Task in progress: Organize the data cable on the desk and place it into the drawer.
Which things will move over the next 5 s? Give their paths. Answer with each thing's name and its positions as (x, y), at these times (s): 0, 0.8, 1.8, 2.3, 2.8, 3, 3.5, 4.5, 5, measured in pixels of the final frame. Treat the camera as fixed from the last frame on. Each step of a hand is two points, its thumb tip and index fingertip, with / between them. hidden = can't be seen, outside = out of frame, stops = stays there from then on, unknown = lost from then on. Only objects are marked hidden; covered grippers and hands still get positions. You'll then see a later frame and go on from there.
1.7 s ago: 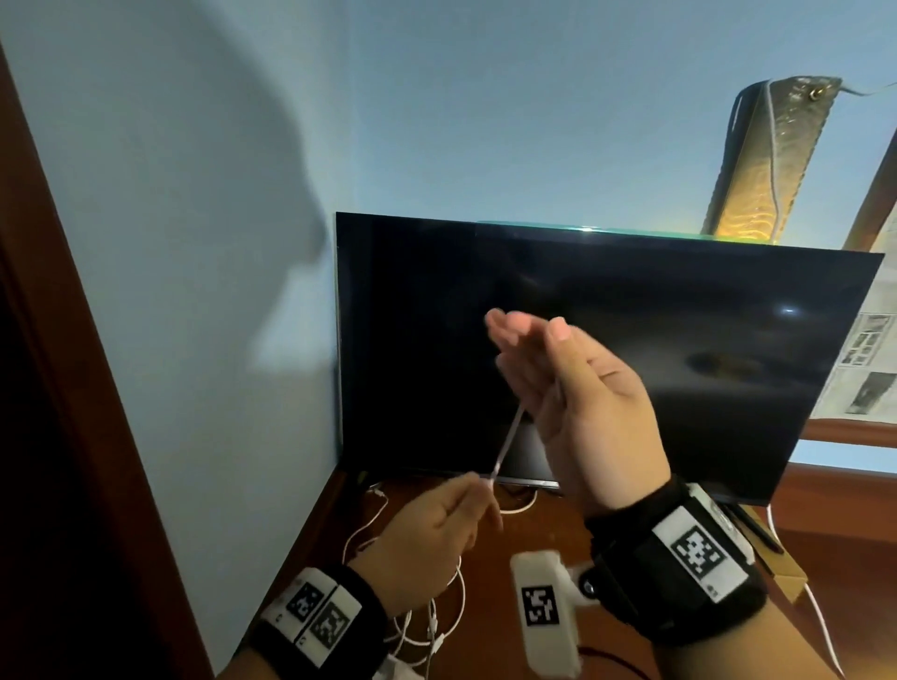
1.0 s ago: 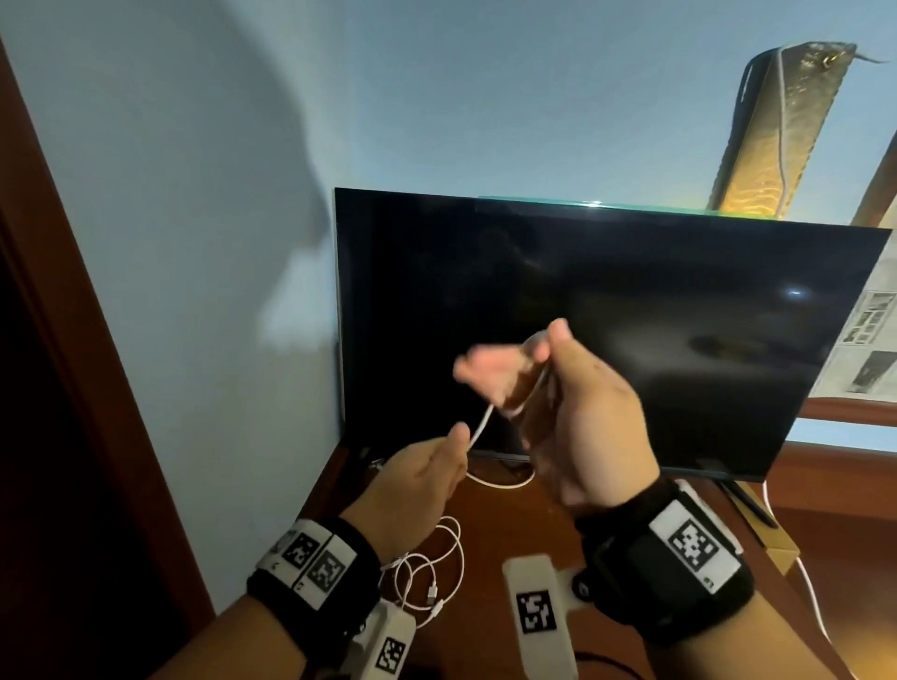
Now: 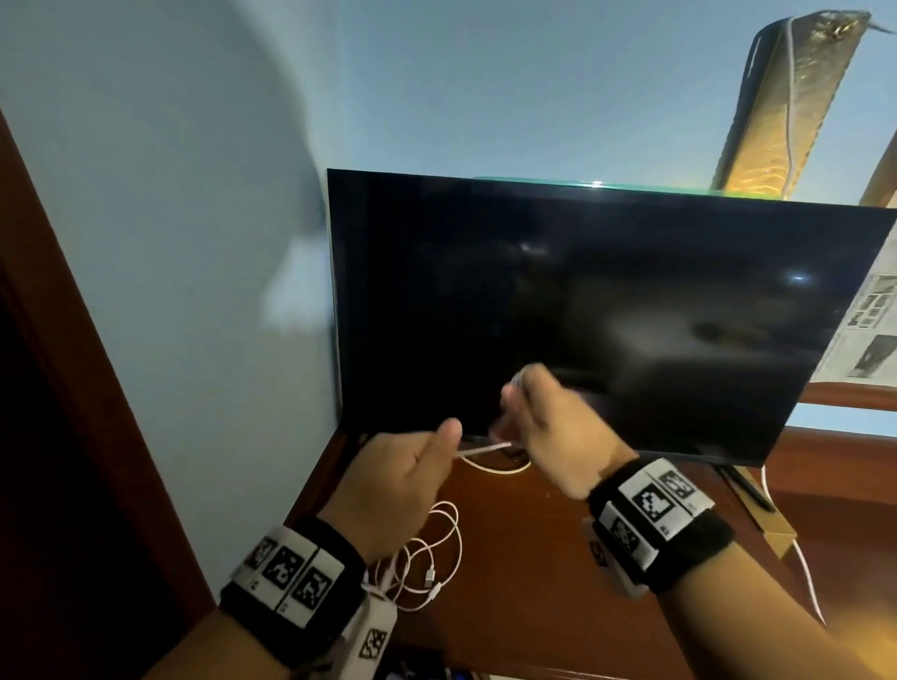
white data cable: (493, 446) (465, 459) (480, 430) (473, 437) (468, 447) (474, 454) (476, 465) (447, 466) (459, 466)
left hand: (457, 425)/(429, 492) (449, 427)/(417, 487) (436, 445)/(441, 437) (429, 431)/(463, 446) (450, 450)/(460, 442) (450, 458)/(451, 447) (449, 453)/(453, 448) (456, 471)/(463, 478) (440, 488)/(451, 451)
right hand: (502, 388)/(513, 409) (465, 436)/(481, 465) (512, 391)/(495, 415) (499, 395)/(485, 425) (494, 399)/(485, 428) (496, 406)/(488, 439) (499, 424)/(483, 457) (474, 435)/(457, 460) (491, 441)/(464, 461)

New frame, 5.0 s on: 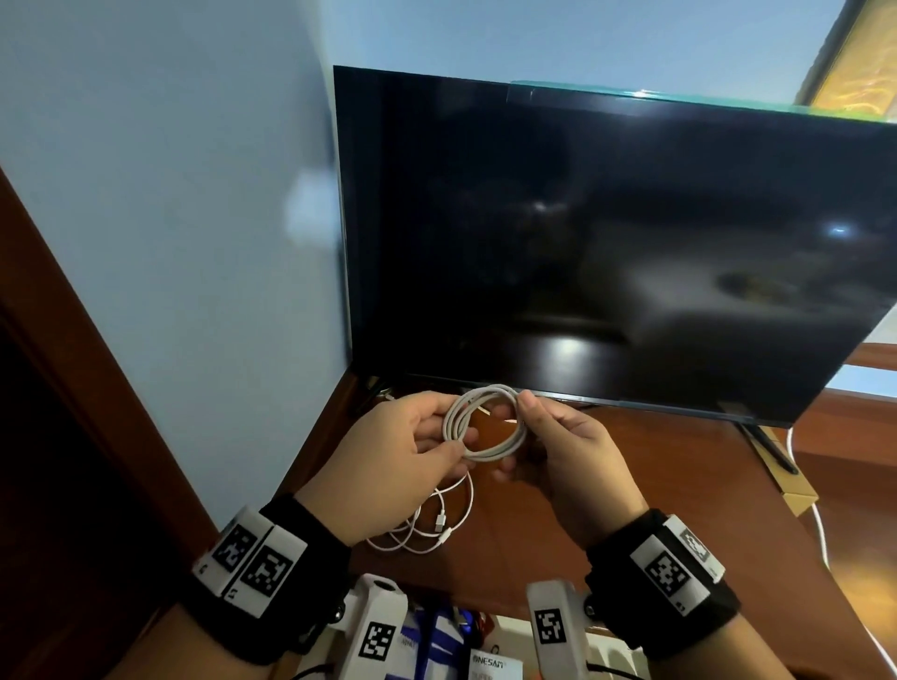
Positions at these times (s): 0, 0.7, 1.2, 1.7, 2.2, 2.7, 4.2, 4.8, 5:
white data cable: (484, 422) (483, 436) (491, 431) (491, 421) (482, 427) (482, 421) (327, 673) outside (314, 662)
left hand: (462, 445)/(476, 405) (442, 425)/(467, 385) (448, 423)/(471, 380) (445, 412)/(468, 370) (441, 422)/(466, 383) (450, 419)/(477, 382) (305, 675)/(311, 649) (291, 672)/(292, 672) (299, 622)/(307, 624)
right hand: (522, 395)/(490, 417) (533, 429)/(505, 411) (544, 443)/(522, 412) (516, 439)/(511, 426) (499, 455)/(503, 437) (488, 439)/(511, 437) (350, 660)/(361, 669) outside (314, 662)/(316, 644)

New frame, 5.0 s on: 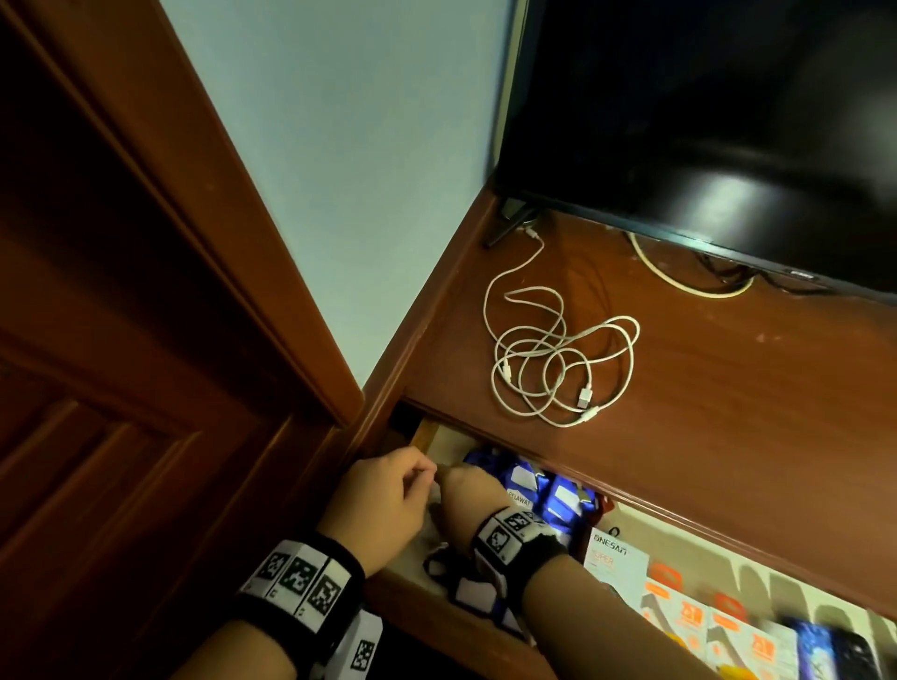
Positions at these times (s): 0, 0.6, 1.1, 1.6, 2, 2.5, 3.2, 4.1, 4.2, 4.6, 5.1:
long white USB cable: (566, 373) (563, 360) (573, 365) (654, 280) (848, 169) outside outside (784, 266) (768, 311) outside (796, 304)
left hand: (428, 471)/(435, 474) (462, 450)/(465, 462) (440, 562)/(439, 519) (532, 355)/(516, 365) outside (627, 143)/(630, 180) unknown
right hand: (435, 500)/(435, 481) (544, 416)/(531, 383) (570, 421)/(552, 397) (767, 226)/(756, 224) outside unknown

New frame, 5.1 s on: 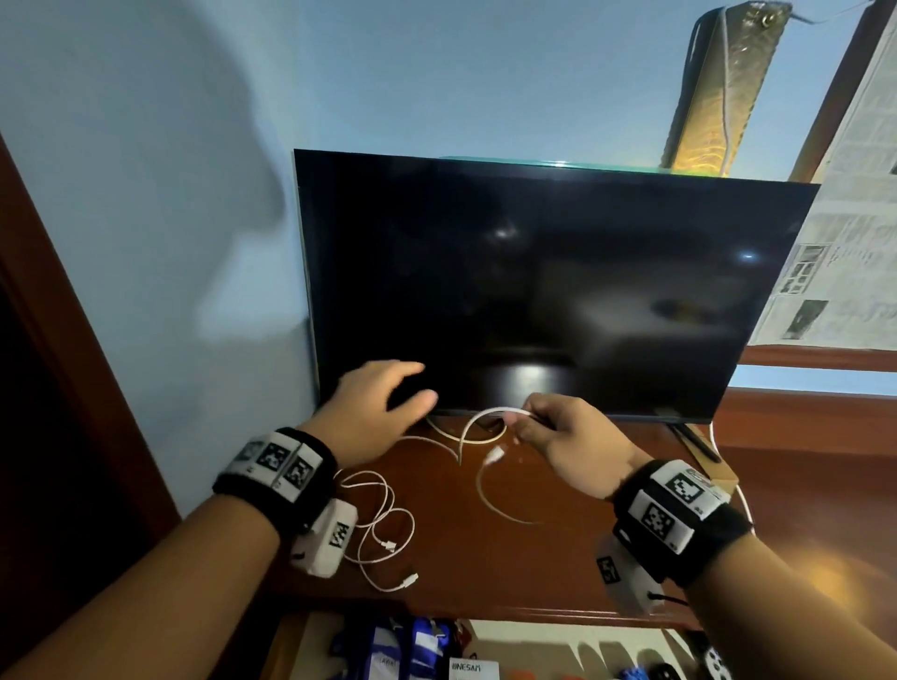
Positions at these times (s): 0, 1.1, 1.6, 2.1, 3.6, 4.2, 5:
long white USB cable: (472, 432) (456, 462) (455, 359) (484, 366) (476, 392) (526, 378) (512, 400)
left hand: (428, 391)/(422, 370) (483, 388)/(476, 412) (421, 312)/(425, 339) (470, 379)/(460, 419) (470, 337)/(432, 383) (488, 366)/(459, 421) (481, 385)/(441, 434)
right hand: (506, 413)/(525, 439) (500, 388)/(497, 418) (506, 409)/(503, 436) (519, 277)/(479, 284) (485, 366)/(485, 422) (536, 342)/(545, 361) (518, 367)/(533, 389)

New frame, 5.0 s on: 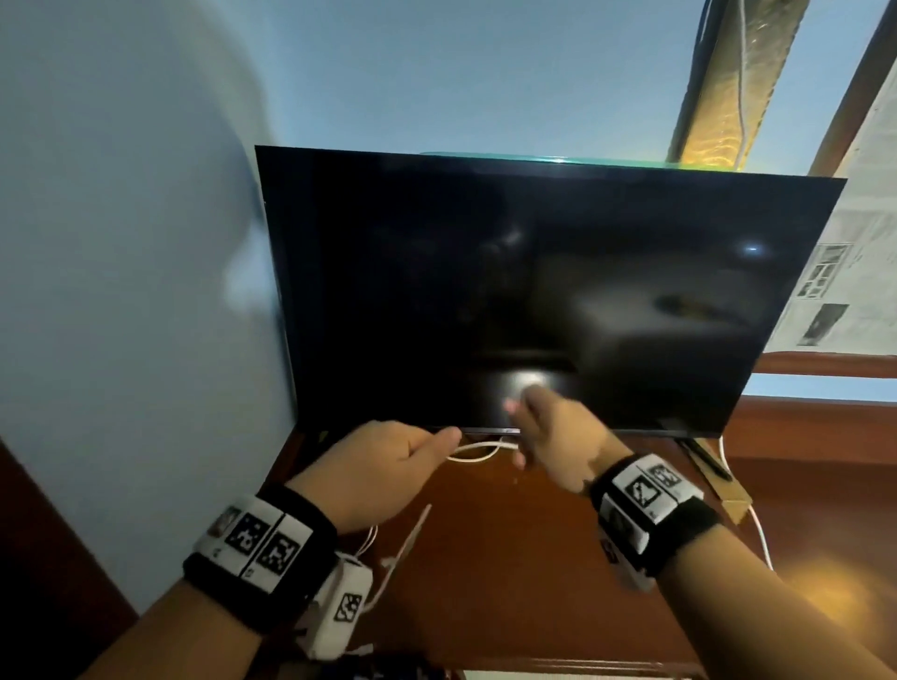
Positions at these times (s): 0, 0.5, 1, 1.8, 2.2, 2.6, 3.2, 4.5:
long white USB cable: (498, 443) (490, 397) (460, 504) (471, 412) (504, 386) (472, 453) (449, 461) (407, 459)
left hand: (459, 431)/(412, 488) (454, 448)/(429, 515) (390, 401)/(362, 460) (413, 432)/(424, 457) (461, 485)/(457, 535) (458, 485)/(424, 517) (384, 428)/(453, 481) (374, 441)/(402, 448)
right hand: (506, 399)/(524, 424) (525, 329)/(491, 352) (453, 436)/(452, 496) (490, 389)/(482, 423) (520, 353)/(506, 368) (448, 457)/(476, 475) (478, 414)/(468, 455) (443, 466)/(426, 473)

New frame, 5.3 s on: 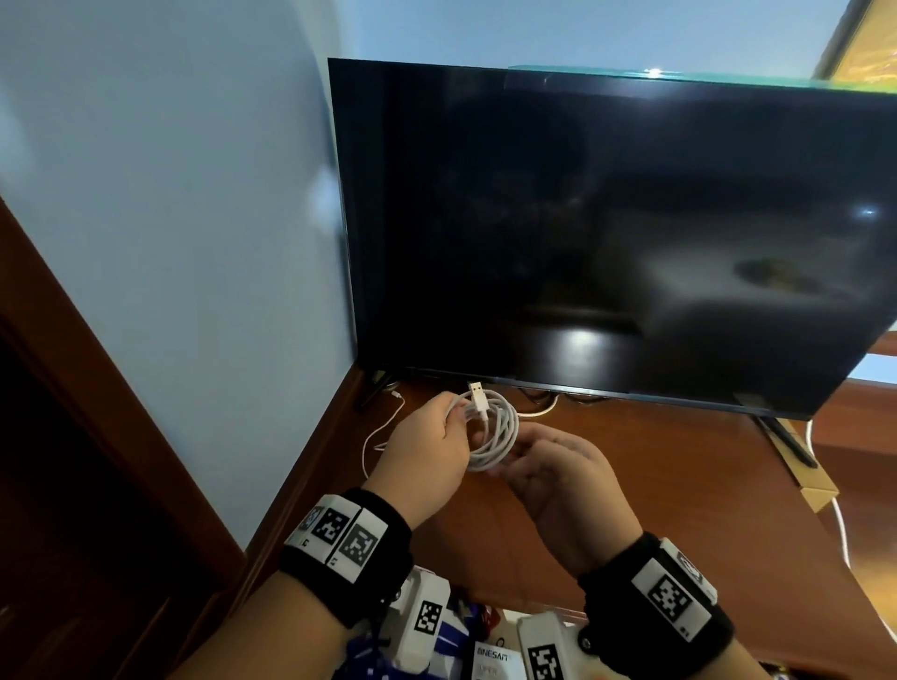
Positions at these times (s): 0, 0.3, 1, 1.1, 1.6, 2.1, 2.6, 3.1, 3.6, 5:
long white USB cable: (486, 428) (508, 467) (483, 452) (485, 450) (401, 546) (330, 645) (330, 654) (317, 657) (330, 627) hidden
thin white data cable: (376, 440) (376, 440) (376, 440) (376, 440) (376, 440) (376, 440) (376, 440) (376, 440) (376, 440) (353, 439)
left hand: (461, 400)/(481, 410) (486, 435)/(506, 430) (464, 418)/(480, 416) (464, 418)/(477, 412) (394, 507)/(405, 509) (330, 608)/(343, 608) (297, 645)/(298, 623) (288, 657)/(302, 628) outside/(329, 651) (401, 453)/(411, 402)
right hand: (510, 470)/(484, 440) (487, 447)/(506, 396) (546, 412)/(537, 417) (556, 404)/(543, 414) (435, 520)/(436, 543) (332, 642)/(342, 621) (339, 638)/(349, 656) (332, 631)/(344, 629) (360, 621)/(352, 624) (430, 441)/(423, 451)

